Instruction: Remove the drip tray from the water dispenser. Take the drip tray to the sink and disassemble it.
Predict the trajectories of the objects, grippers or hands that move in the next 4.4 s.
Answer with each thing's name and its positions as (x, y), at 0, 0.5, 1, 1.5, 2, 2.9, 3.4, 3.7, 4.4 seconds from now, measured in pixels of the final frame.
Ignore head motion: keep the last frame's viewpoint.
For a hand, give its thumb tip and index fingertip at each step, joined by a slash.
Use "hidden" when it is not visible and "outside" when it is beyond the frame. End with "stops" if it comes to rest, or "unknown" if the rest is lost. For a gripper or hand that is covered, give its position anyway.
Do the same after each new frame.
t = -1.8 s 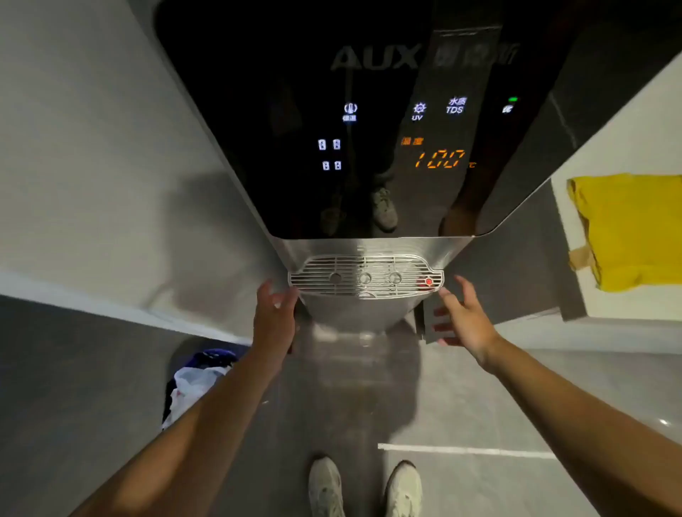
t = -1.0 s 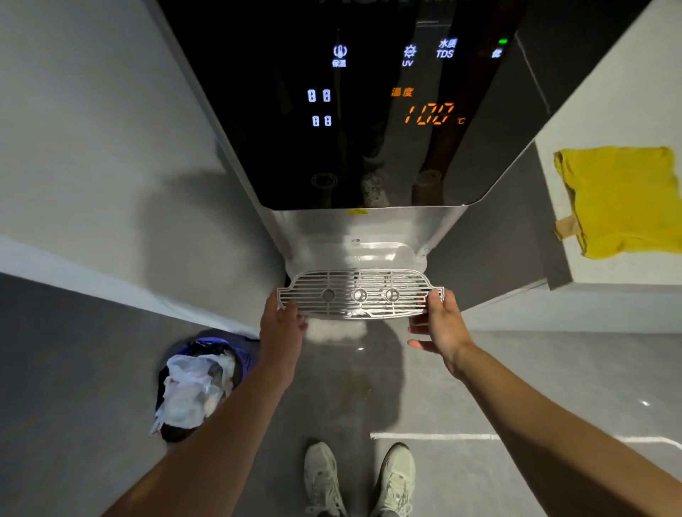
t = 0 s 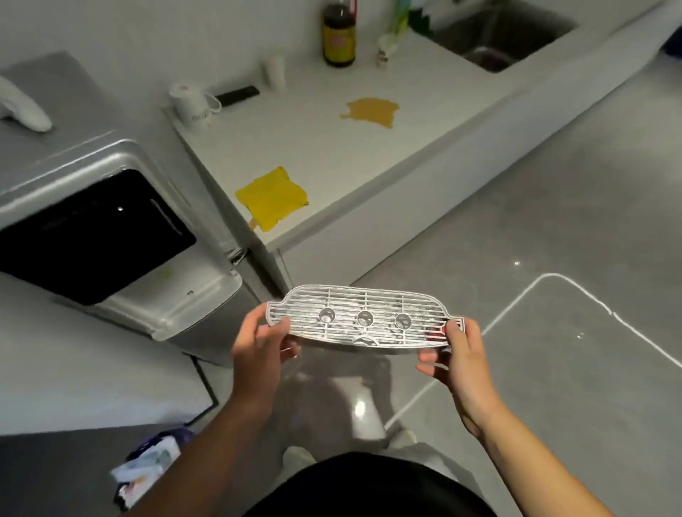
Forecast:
gray drip tray base: (365, 323) (531, 290) (614, 211) (629, 145) (640, 80) (583, 11) outside outside (514, 9)
slotted drip tray grid: (365, 318) (533, 285) (616, 208) (630, 143) (639, 79) (581, 11) outside outside outside
left hand: (286, 321)/(282, 305) (456, 265)/(447, 252) (554, 177)/(546, 171) (566, 131)/(568, 119) (587, 68)/(583, 64) (544, 18)/(537, 14) (531, 4)/(522, 16) (511, 0)/(502, 14) (496, 11)/(490, 20)
right hand: (448, 323)/(438, 326) (624, 313)/(609, 312) outside/(677, 246) outside outside (621, 3)/(614, 7) outside outside outside

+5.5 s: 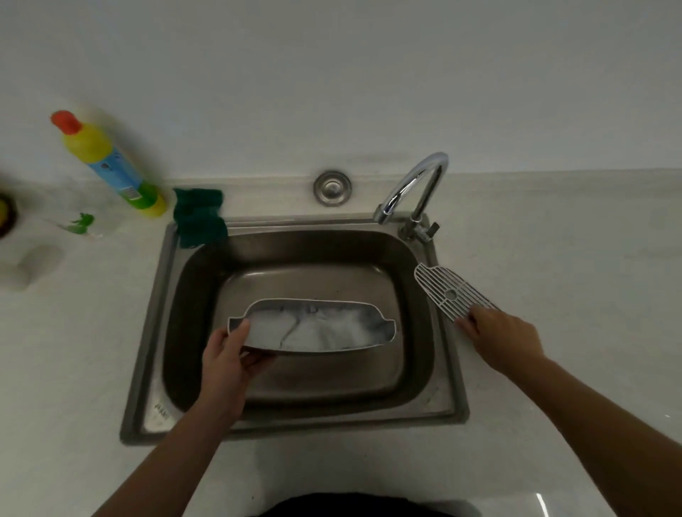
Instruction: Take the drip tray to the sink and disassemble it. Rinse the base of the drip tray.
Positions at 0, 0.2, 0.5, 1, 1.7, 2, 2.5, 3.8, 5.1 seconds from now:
gray drip tray base: (312, 326) (315, 330) (318, 327) (295, 307) (292, 291) (276, 276) (282, 281) (350, 276) (339, 277)
slotted drip tray grid: (460, 302) (467, 301) (467, 306) (485, 319) stops
left hand: (246, 325)/(248, 322) (246, 332)/(247, 330) (248, 333)/(250, 331) (234, 299)/(221, 289) (288, 314)/(261, 267) (267, 292)/(241, 253) (206, 280)/(207, 277) (286, 306)/(295, 302) (257, 293)/(263, 274)
right hand: (457, 316)/(474, 327) (463, 320)/(477, 330) (468, 323)/(483, 325) (424, 330)/(432, 338) (414, 346)/(418, 352) (422, 316)/(428, 324) (431, 230)/(436, 230) (425, 239)/(412, 270) (412, 259)/(404, 249)

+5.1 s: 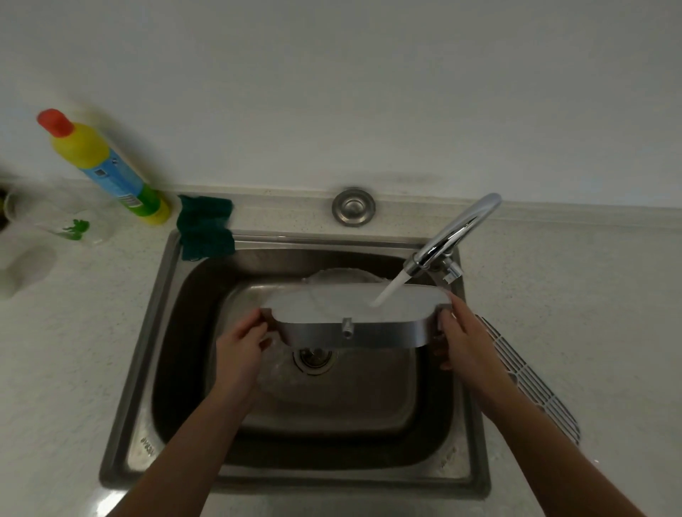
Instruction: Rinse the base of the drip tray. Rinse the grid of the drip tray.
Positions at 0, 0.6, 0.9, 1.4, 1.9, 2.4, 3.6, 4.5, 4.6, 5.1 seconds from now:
gray drip tray base: (354, 317) (352, 315) (351, 321) (348, 323) (350, 336) (281, 335) (283, 359) (88, 319) (79, 323) (75, 324)
slotted drip tray grid: (527, 382) (527, 382) (527, 382) (527, 382) (527, 382) hidden (486, 353) (316, 375) (299, 380) (272, 396)
left hand: (261, 325)/(268, 304) (257, 323)/(268, 316) (274, 323)/(270, 308) (291, 367)/(272, 315) (296, 375)/(292, 300) (273, 343)/(264, 305) (242, 365)/(244, 374) (76, 386)/(11, 363) (71, 386)/(10, 370) (85, 383)/outside
right hand: (441, 307)/(432, 293) (433, 296)/(433, 283) (412, 336)/(433, 287) (397, 342)/(414, 284) (396, 365)/(415, 306) (418, 306)/(422, 287) (460, 362)/(495, 326) (298, 352)/(337, 295) (283, 359)/(323, 297) (266, 390)/(296, 313)

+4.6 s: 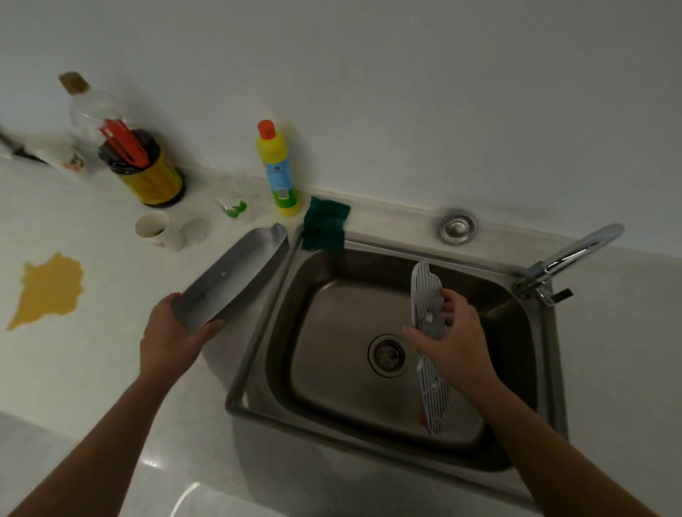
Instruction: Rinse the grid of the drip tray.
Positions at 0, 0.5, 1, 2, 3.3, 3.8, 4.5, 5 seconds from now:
slotted drip tray grid: (429, 344) (387, 355) (406, 335) (491, 273) (514, 291) (480, 265) (459, 275) (504, 291)
left hand: (227, 322)/(188, 300) (234, 323)/(181, 288) (393, 324)/(395, 322) (389, 290)/(399, 288) (417, 317)/(429, 299) (376, 277)/(387, 277) (344, 304)/(359, 304) (409, 282)/(416, 263)
right hand: (403, 333)/(439, 291) (386, 355)/(418, 298) (390, 371)/(416, 310) (549, 299)/(552, 305) (574, 319)/(577, 323) (528, 306)/(514, 304) (505, 304)/(496, 300) (538, 366)/(532, 350)

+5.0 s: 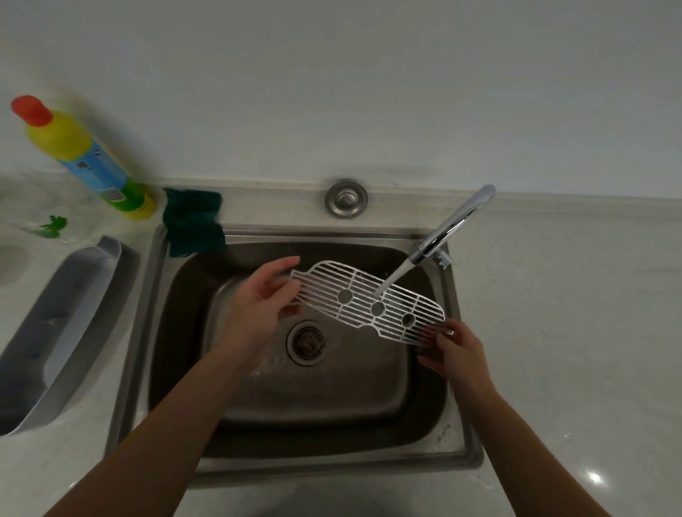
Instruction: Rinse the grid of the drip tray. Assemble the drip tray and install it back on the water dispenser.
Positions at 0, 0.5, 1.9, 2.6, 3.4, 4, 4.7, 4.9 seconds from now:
gray drip tray base: (53, 337) (53, 337) (53, 337) (53, 337) (53, 337) (53, 337) (80, 357) (102, 411)
slotted drip tray grid: (373, 305) (351, 300) (307, 296) (278, 338) (253, 384) (230, 358) (189, 354) (128, 397)
left hand: (293, 284)/(297, 260) (273, 327)/(275, 316) (218, 301)/(231, 298) (251, 332)/(253, 337) (208, 372)/(210, 386) (109, 370)/(133, 367) (55, 429)/(1, 390) (45, 485)/outside
right hand: (440, 334)/(433, 320) (435, 279)/(430, 273) (399, 297)/(397, 277) (399, 321)/(404, 302) (377, 386)/(375, 355) (255, 388)/(271, 309) (210, 394)/(222, 314) (159, 427)/(164, 343)

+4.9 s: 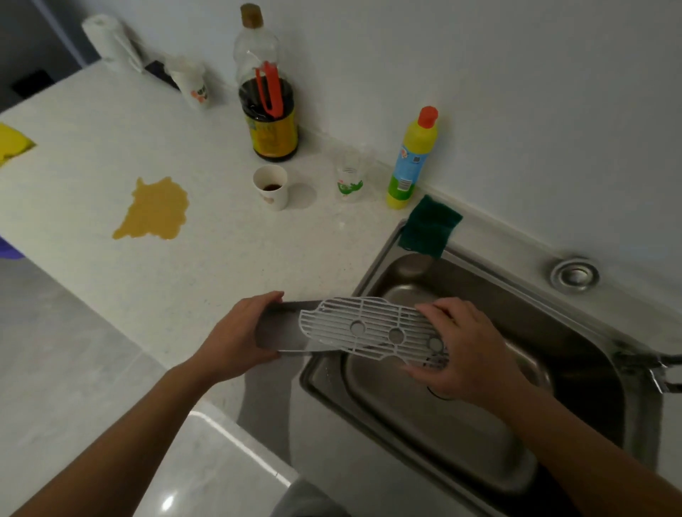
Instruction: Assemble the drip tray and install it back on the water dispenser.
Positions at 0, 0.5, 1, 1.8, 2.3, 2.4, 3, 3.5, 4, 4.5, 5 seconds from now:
gray drip tray base: (330, 328) (325, 337) (321, 335) (321, 335) (319, 334) (319, 335) (317, 334) (321, 335) (323, 338) (205, 475) outside
slotted drip tray grid: (384, 332) (328, 330) (321, 329) (323, 331) (321, 329) (321, 330) (321, 330) (318, 331) (320, 334) (199, 477) outside
left hand: (284, 354)/(279, 295) (278, 359)/(266, 300) (279, 359)/(268, 301) (278, 359)/(269, 303) (279, 358)/(267, 301) (279, 358)/(266, 301) (278, 360)/(269, 302) (254, 332)/(230, 302) (232, 332)/(249, 337) outside outside
right hand: (405, 367)/(421, 309) (338, 354)/(349, 301) (327, 355)/(335, 298) (315, 345)/(324, 337) (315, 341)/(325, 335) (313, 342)/(323, 337) (311, 343)/(318, 336) (377, 317)/(400, 287) (383, 320)/(384, 327) (284, 424)/(292, 421) outside

